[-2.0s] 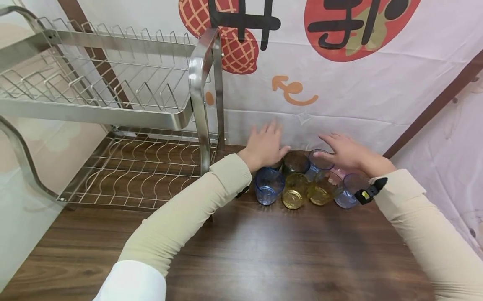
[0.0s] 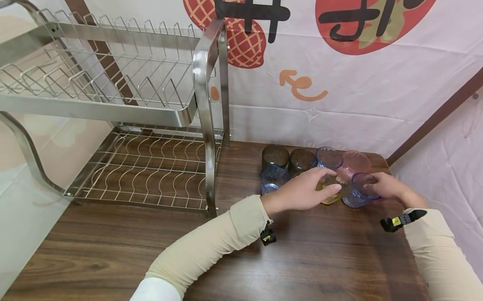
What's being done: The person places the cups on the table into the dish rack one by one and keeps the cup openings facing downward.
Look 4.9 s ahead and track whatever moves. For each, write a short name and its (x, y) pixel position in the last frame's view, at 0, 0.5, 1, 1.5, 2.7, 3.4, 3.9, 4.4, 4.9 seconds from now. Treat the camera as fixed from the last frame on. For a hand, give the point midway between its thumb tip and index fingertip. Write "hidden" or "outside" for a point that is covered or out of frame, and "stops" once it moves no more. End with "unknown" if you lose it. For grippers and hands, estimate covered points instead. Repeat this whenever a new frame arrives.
translucent blue cup: (360, 191) (367, 193) (375, 190) (375, 182) (361, 162) (349, 159) (343, 158) (337, 160) (331, 161)
left hand: (328, 180) (321, 176) (318, 173) (315, 168) (324, 151) (335, 145) (329, 144) (325, 147) (320, 149)
right hand: (353, 185) (355, 185) (364, 180) (366, 168) (359, 151) (342, 156) (333, 164) (342, 160) (347, 158)

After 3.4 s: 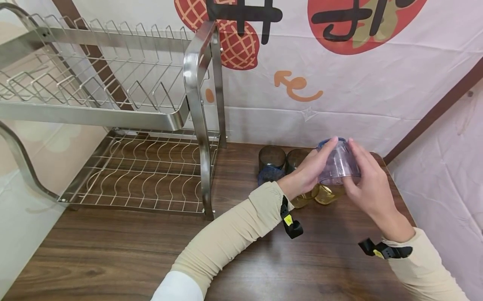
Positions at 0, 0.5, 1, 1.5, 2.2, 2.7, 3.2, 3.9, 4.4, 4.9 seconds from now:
translucent blue cup: (337, 161) (329, 161) (326, 162) (321, 163) (320, 169) (320, 173) (317, 176) (304, 188) (289, 196) (266, 203)
left hand: (330, 145) (325, 145) (320, 147) (315, 149) (317, 159) (317, 167) (312, 172) (301, 183) (286, 190) (265, 196)
right hand: (338, 156) (328, 165) (337, 160) (342, 158) (341, 174) (332, 181) (329, 181) (330, 184) stops

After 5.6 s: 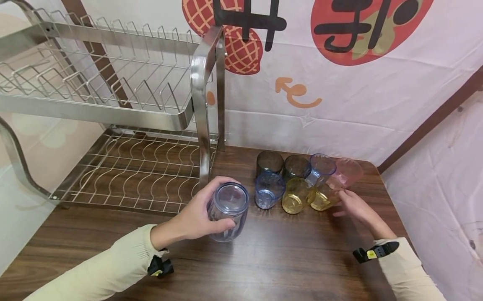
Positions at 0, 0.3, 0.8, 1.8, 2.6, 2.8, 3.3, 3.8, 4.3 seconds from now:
translucent blue cup: (228, 212) (214, 216) (186, 210) (160, 176) (167, 154) (168, 153) (178, 149) (186, 143) (193, 141)
left hand: (228, 203) (214, 209) (184, 201) (154, 163) (161, 142) (164, 142) (173, 139) (184, 137) (189, 133)

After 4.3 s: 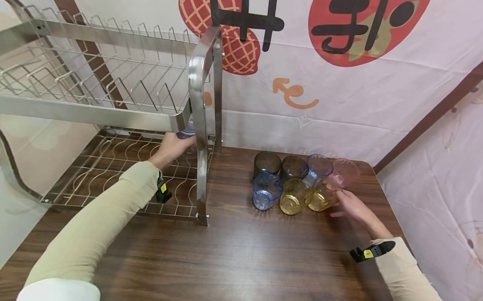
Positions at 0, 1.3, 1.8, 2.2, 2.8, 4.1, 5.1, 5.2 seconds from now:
translucent blue cup: (189, 141) (199, 140) stops
translucent yellow cup: (321, 194) (321, 194) (321, 194) (321, 194) (321, 195) (330, 197) stops
left hand: (186, 134) (195, 129) (194, 130) (195, 129) (195, 131) (182, 130) (154, 132) (154, 134)

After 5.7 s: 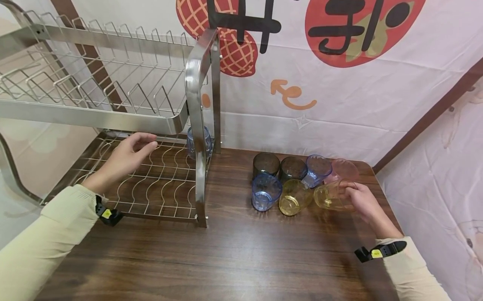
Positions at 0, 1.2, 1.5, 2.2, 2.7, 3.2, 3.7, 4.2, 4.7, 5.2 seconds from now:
translucent yellow cup: (334, 196) (333, 192) (332, 191) (335, 187) (335, 186) (332, 186) (326, 189) (318, 192) (310, 195) (299, 196)
left hand: (147, 140) (136, 162) (136, 168) (149, 191) (175, 209) (206, 210) (229, 202) (245, 201) (254, 193) (264, 181)
right hand: (333, 189) (329, 185) (329, 184) (332, 180) (333, 180) (325, 175) (319, 177) (317, 178) (309, 180) (298, 180)

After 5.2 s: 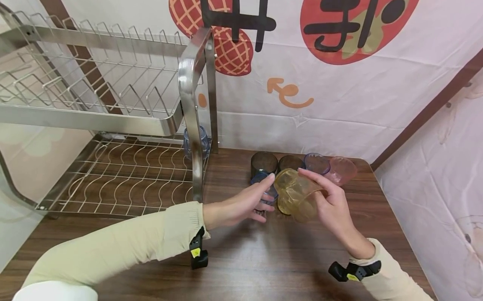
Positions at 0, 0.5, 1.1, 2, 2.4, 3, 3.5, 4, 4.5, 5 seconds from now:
translucent yellow cup: (297, 195) (290, 198) (286, 194) (279, 191) (276, 191) (270, 190) (268, 190) (269, 192) stops
left hand: (262, 181) (276, 179) (283, 177) (277, 174) (275, 177) (267, 175) (265, 175) (264, 175) (265, 179) (265, 182)
right hand: (296, 179) (288, 182) (285, 187) (279, 195) (284, 196) (290, 183) (298, 175) (301, 173) (300, 175) (298, 180)

